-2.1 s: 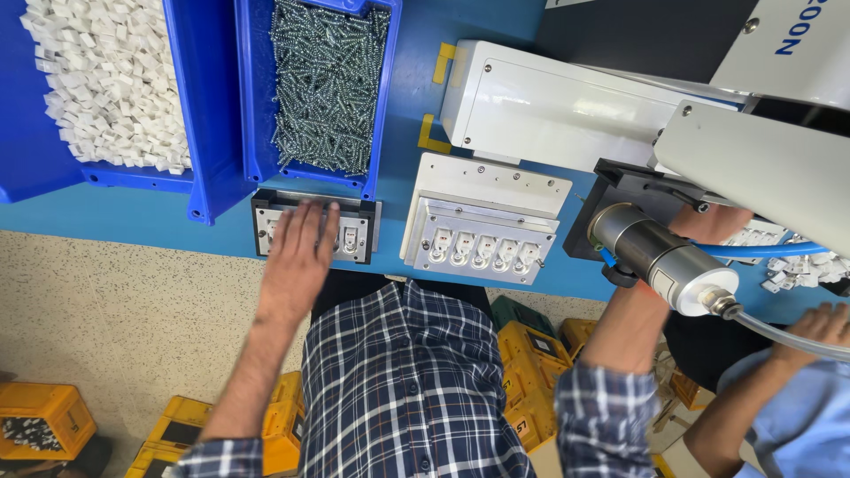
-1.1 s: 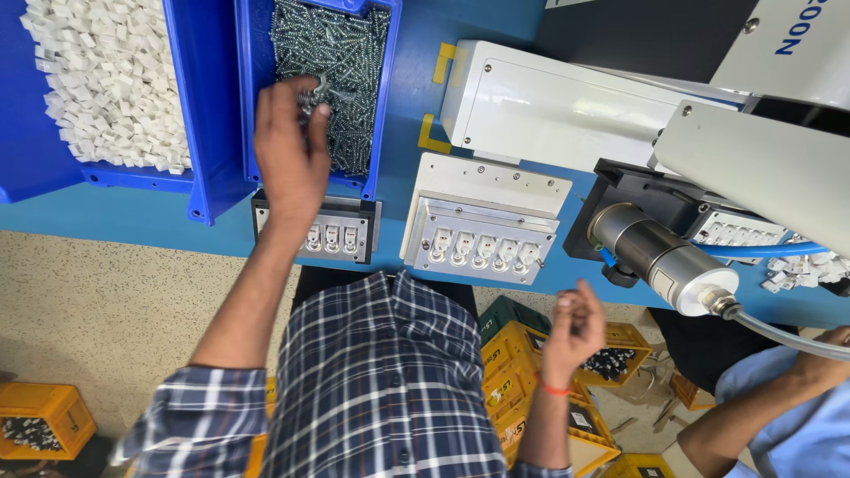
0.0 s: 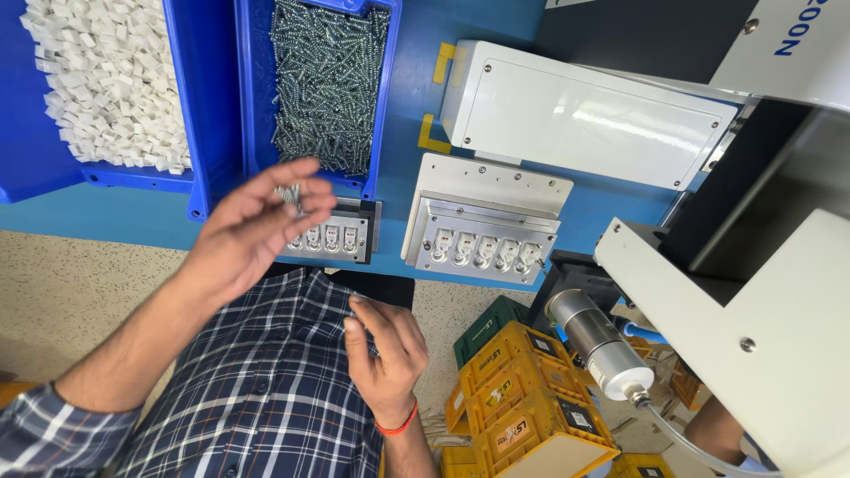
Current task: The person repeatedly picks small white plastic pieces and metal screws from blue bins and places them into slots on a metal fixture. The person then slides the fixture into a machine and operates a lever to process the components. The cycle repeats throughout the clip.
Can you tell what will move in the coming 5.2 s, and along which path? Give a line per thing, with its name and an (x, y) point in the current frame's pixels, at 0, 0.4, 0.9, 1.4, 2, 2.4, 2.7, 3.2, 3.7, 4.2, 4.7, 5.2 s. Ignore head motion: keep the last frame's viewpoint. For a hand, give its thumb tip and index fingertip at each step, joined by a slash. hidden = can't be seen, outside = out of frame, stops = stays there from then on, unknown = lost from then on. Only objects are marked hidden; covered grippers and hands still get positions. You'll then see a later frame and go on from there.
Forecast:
bunch of metal screws: (291, 198) (276, 296) (257, 286) (241, 282) (259, 302) (248, 283) (238, 279) (242, 289) (254, 292) (214, 263) (233, 277) (238, 280)
left hand: (296, 208)/(316, 165) (288, 307)/(299, 268) (271, 296)/(288, 279) (236, 288)/(250, 265) (261, 314)/(260, 280) (245, 289)/(252, 264) (236, 286)/(240, 267) (246, 299)/(234, 274) (260, 305)/(254, 279) (217, 268)/(214, 246) (235, 289)/(233, 267) (246, 294)/(238, 269)
right hand: (347, 315)/(356, 299) (282, 318)/(284, 294) (306, 305)/(309, 292) (348, 251)/(349, 243) (266, 317)/(267, 300) (290, 296)/(295, 288) (332, 254)/(336, 245) (273, 298)/(280, 282) (265, 304)/(268, 291) (306, 257)/(312, 252) (264, 287)/(269, 268) (256, 301)/(252, 282)

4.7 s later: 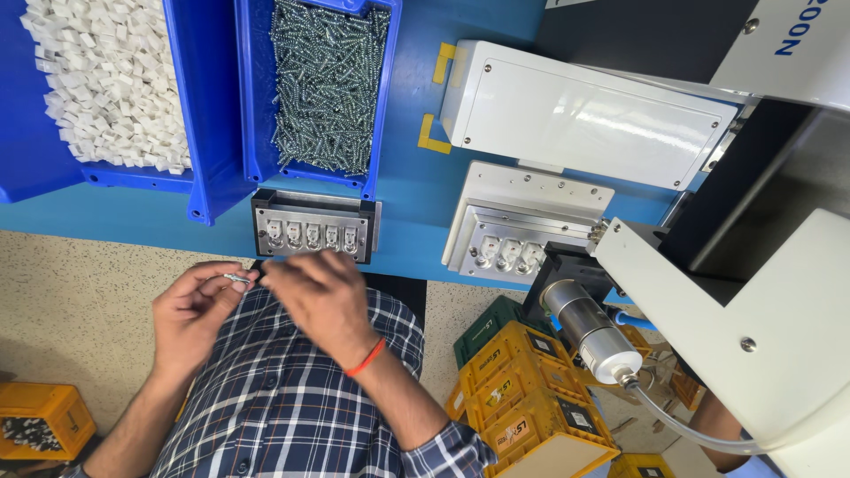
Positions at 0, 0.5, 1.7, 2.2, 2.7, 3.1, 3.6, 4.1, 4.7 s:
bunch of metal screws: (236, 278) (241, 280) (223, 273) (232, 275) (203, 260) (203, 271) hidden hidden hidden
handful of small white plastic pieces: hidden hidden hidden hidden hidden hidden hidden (106, 84) (169, 249)
left hand: (238, 289)/(236, 267) (249, 295)/(241, 270) (226, 280)/(217, 259) (236, 283)/(225, 261) (209, 266)/(198, 251) (214, 270)/(203, 261) (197, 117)/(172, 64) (72, 76)/(104, 71) (154, 248)/(173, 259)
right hand: (267, 288)/(272, 269) (259, 302)/(255, 283) (298, 250)/(294, 239) (273, 269)/(269, 255) (271, 258)/(271, 250) (279, 247)/(270, 230) (319, 290)/(319, 275) (323, 299)/(326, 283) (218, 341)/(239, 301)

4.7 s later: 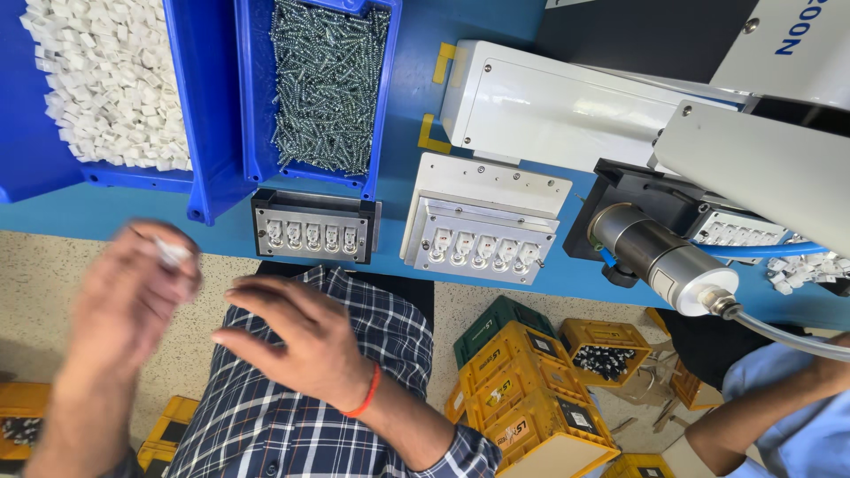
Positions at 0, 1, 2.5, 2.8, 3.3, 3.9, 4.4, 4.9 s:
handful of small white plastic pieces: (170, 252) (248, 280) (277, 268) (261, 265) (244, 265) (251, 267) (255, 264) (275, 269)
left hand: (154, 251)/(174, 263) (240, 279)/(259, 273) (277, 270)/(297, 256) (263, 265)/(282, 256) (243, 263)/(261, 252) (239, 257)/(257, 255) (249, 264)/(266, 256) (266, 270)/(280, 263)
right hand: (220, 344)/(240, 305) (354, 255)/(357, 243) (327, 258)/(326, 244) (329, 243)/(329, 232) (327, 240)/(329, 234) (333, 248)/(331, 243) (328, 243)/(331, 227) (275, 278)/(281, 266)

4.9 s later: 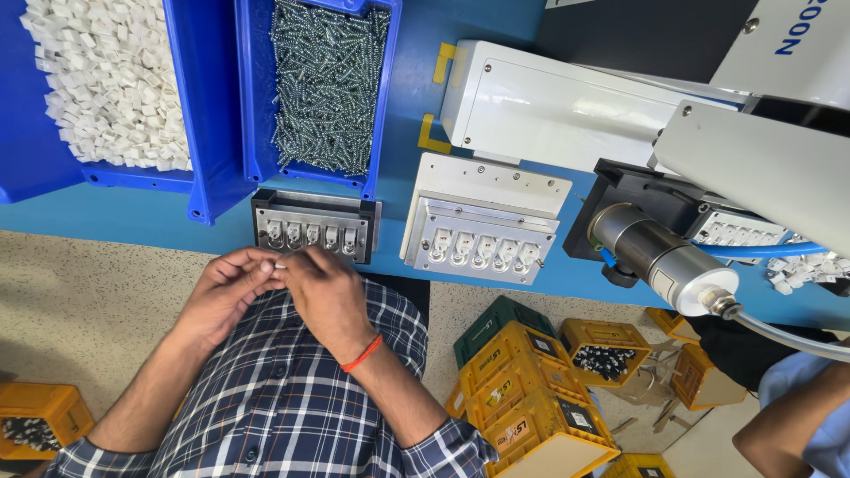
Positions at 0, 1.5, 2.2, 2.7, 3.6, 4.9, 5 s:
handful of small white plastic pieces: (275, 266) (259, 265) (237, 267) hidden hidden hidden hidden
white plastic switch block: hidden hidden hidden hidden hidden (296, 241) (319, 238)
left hand: (266, 267)/(280, 260) (250, 265)/(264, 255) (229, 265)/(244, 259) (234, 267)/(241, 263) (196, 249)/(199, 240) (247, 254)/(243, 224) (225, 272)/(231, 235)
right hand: (275, 274)/(281, 262) (268, 265)/(267, 255) (294, 228)/(292, 225) (250, 280)/(243, 266) (272, 238)/(269, 233) (293, 249)/(300, 230) (314, 254)/(319, 229)

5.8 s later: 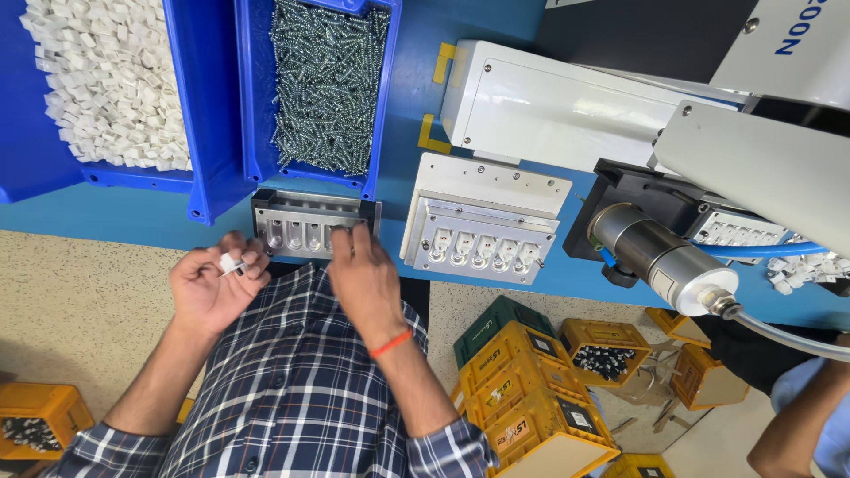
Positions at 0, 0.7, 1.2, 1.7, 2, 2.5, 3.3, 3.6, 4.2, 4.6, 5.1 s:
metal five-slot fixture plate: (312, 235) (314, 235) (365, 293) hidden hidden hidden hidden hidden hidden hidden hidden
metal five-slot fixture plate: (483, 248) (483, 248) (483, 248) (483, 248) (491, 250) (401, 311) (324, 257) (322, 243) (322, 240) stops
metal five-slot fixture plate: (738, 232) (738, 232) (738, 232) (738, 232) (738, 235) (636, 313) (494, 265) (492, 270) (497, 261) (496, 247) (496, 247)
right hand: (335, 258)/(339, 241) (291, 255)/(277, 220) (372, 303)/(373, 268) (680, 274)/(715, 269) (743, 238)/(760, 217) (612, 324)/(655, 288) (481, 284)/(481, 224) (481, 294)/(487, 235) (472, 289)/(485, 217) (635, 222)/(691, 215) (749, 131)/(779, 117)

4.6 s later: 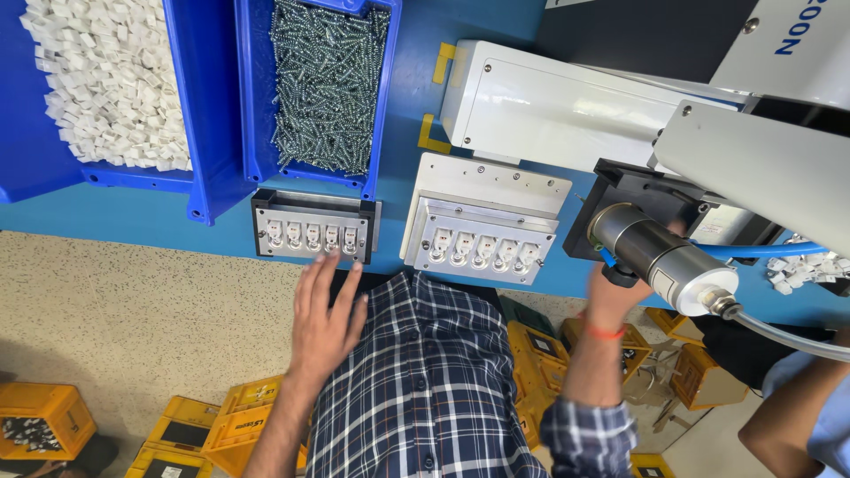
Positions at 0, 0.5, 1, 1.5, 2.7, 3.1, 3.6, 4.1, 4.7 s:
bunch of metal screws: hidden hidden hidden (299, 110) (311, 146) (297, 147) (271, 252) (255, 259) (245, 251)
left hand: (363, 297)/(356, 263) (360, 303)/(358, 282) (345, 124)/(343, 78) (320, 93)/(324, 111) (308, 145)/(322, 129) (295, 149)/(306, 137) (268, 257)/(278, 244) (258, 269)/(268, 250) (251, 257)/(256, 252)
right hand: (626, 219)/(681, 212) (739, 128)/(770, 114) (591, 269)/(597, 265) (561, 291)/(568, 282) (364, 296)/(367, 283) (342, 293)/(351, 275) (285, 272)/(292, 253) (271, 280)/(275, 264) (279, 264)/(285, 251)

